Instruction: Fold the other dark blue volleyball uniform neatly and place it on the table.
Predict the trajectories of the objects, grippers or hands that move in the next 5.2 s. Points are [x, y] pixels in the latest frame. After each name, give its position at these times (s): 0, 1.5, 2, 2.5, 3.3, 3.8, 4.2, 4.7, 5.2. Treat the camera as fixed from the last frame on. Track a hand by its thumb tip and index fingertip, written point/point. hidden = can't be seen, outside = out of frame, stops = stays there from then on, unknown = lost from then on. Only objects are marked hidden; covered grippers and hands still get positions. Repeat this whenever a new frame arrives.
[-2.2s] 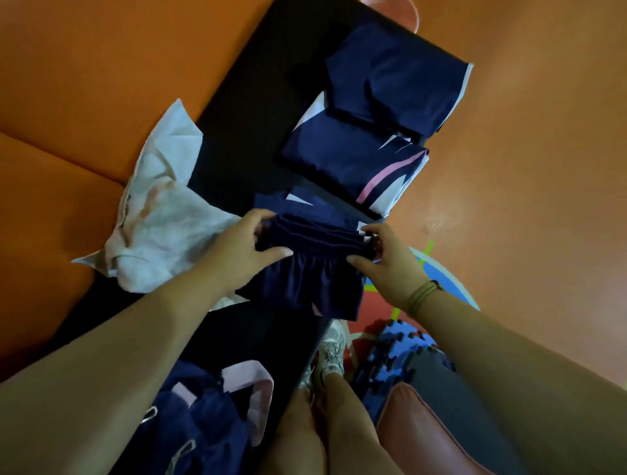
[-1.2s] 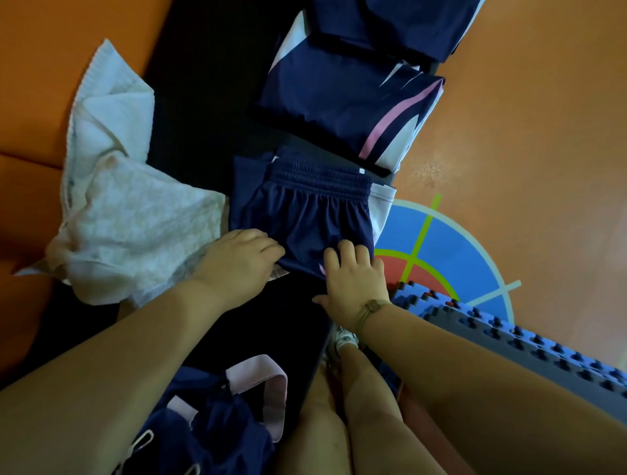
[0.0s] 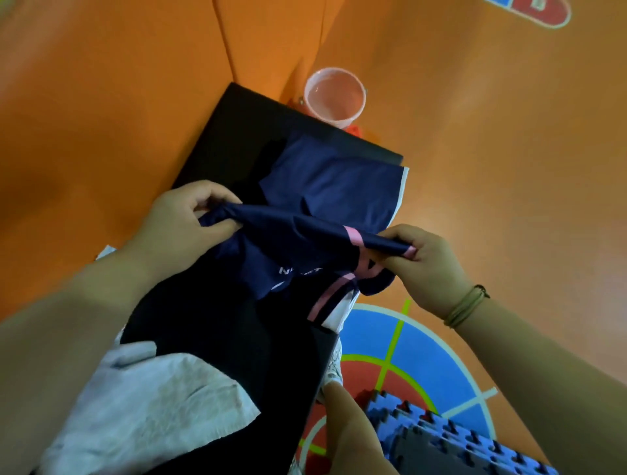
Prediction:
navy shorts with pink stripes: [304, 250] [338, 183] [332, 191] [332, 191] hidden hidden hidden hidden hidden
left hand: [238, 224]/[243, 206] [266, 196]/[261, 185] [188, 429]/[182, 417] outside outside outside outside outside unknown
right hand: [371, 252]/[372, 248] [395, 189]/[406, 179] [305, 366]/[322, 341] outside outside outside unknown

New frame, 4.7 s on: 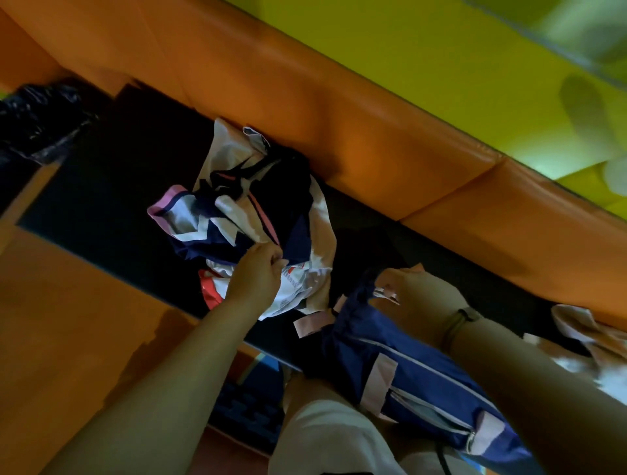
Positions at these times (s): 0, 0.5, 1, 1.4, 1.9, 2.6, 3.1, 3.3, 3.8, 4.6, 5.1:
navy number 7 volleyball jersey: [253, 211] [332, 254] [416, 248] [543, 264] outside outside outside outside outside outside outside
left hand: [281, 257]/[277, 257] [380, 258]/[390, 264] [512, 153]/outside unknown
right hand: [369, 292]/[373, 279] [390, 276]/[379, 211] [567, 294]/outside outside unknown

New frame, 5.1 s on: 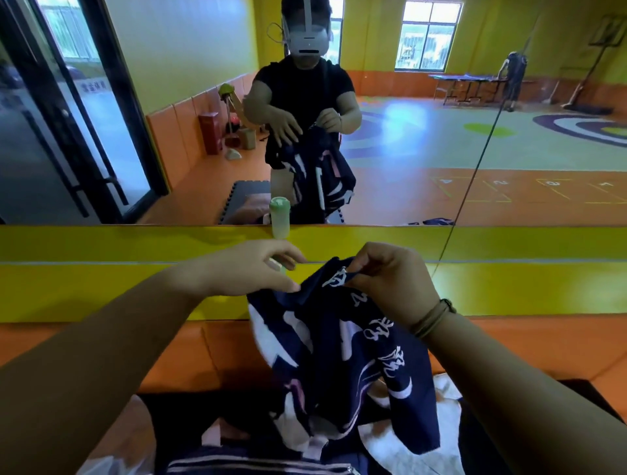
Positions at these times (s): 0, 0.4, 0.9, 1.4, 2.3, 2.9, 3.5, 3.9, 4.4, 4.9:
navy number 7 volleyball jersey: [338, 353] [327, 355] [309, 332] [302, 334] [345, 324] [430, 322] [488, 327] [529, 327] [609, 365] [541, 429]
left hand: [302, 288]/[309, 263] [326, 281]/[333, 272] [295, 254]/[296, 245] [293, 259]/[291, 250] [333, 212]/[344, 196] [402, 185]/[403, 182] [452, 131]/[440, 148] [509, 101]/[494, 121] [561, 102]/[539, 126] [524, 235]/[502, 253]
right hand: [348, 278]/[352, 275] [353, 304]/[364, 269] [367, 287]/[364, 287] [342, 288]/[350, 292] [382, 329]/[392, 321] [555, 241]/[580, 266] outside outside outside outside

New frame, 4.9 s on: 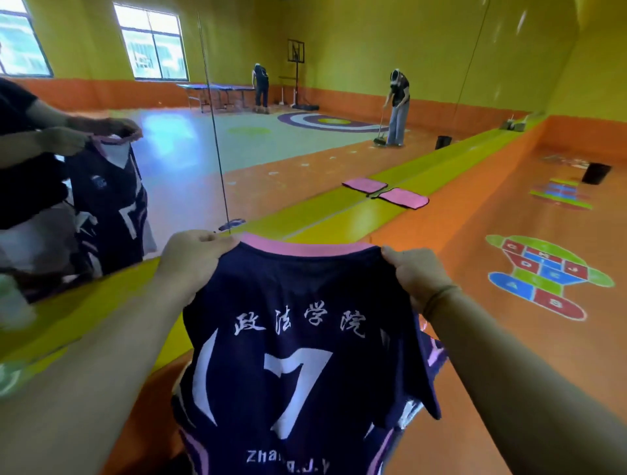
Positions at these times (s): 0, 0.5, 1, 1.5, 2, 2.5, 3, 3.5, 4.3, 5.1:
navy number 7 volleyball jersey: [299, 367] [298, 385] [302, 392] [302, 389] [297, 359] [285, 342] [296, 351] [313, 331] [313, 341] [361, 307]
left hand: [239, 233]/[233, 252] [286, 264]/[281, 292] [293, 293]/[303, 299] [313, 294]/[310, 272] [311, 260]/[293, 254] [338, 246]/[319, 226] [322, 252]/[309, 228] [275, 239]/[263, 211] [274, 235]/[271, 221] [358, 199]/[353, 198]
right hand: [377, 247]/[384, 265] [327, 275]/[326, 291] [309, 294]/[300, 288] [320, 309]/[303, 288] [348, 297]/[338, 295] [325, 293]/[333, 295] [328, 322]/[328, 316] [368, 276]/[375, 271] [387, 296]/[380, 296] [437, 255]/[440, 263]

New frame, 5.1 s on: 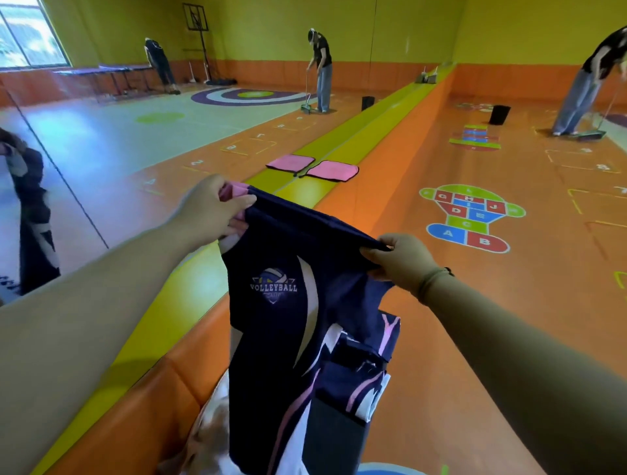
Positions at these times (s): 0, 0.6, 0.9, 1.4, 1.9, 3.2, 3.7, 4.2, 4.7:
navy number 7 volleyball jersey: [294, 318] [363, 200] [353, 281] [334, 364] [336, 360] [341, 354] [333, 347] [332, 351] [333, 352]
left hand: [249, 200]/[241, 199] [340, 154]/[335, 150] [323, 274]/[323, 264] [278, 417]/[281, 415] outside [339, 443]/[341, 450] [316, 429]/[320, 426] [327, 426]/[325, 439] [341, 439]/[332, 453]
right hand: [362, 249]/[367, 257] [426, 175]/[428, 177] [410, 282]/[406, 280] [370, 414]/[367, 408] [364, 447]/[367, 449] [368, 389]/[375, 380] [337, 358]/[337, 360] [340, 375]/[347, 365] [346, 359]/[359, 370]

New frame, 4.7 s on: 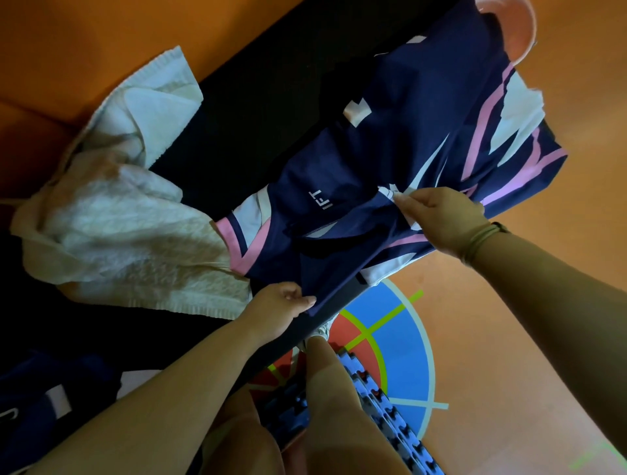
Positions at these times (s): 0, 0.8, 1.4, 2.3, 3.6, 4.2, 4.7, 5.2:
navy number 7 volleyball jersey: [382, 166] [389, 169] [372, 184] [368, 178] [260, 349] [345, 242] [378, 198] [381, 194]
left hand: [315, 296]/[292, 310] [240, 287]/[256, 263] [248, 273]/[246, 270] [249, 266]/[258, 257] [71, 464]/[97, 412] [295, 163]/[320, 168] [419, 85]/[414, 81] [309, 204]/[302, 156]
right hand: [399, 188]/[410, 220] [356, 265]/[366, 255] [289, 300]/[318, 261] [328, 293]/[316, 268] outside/[229, 474] [421, 264]/[400, 256] [470, 172]/[467, 170] [422, 252]/[451, 244]

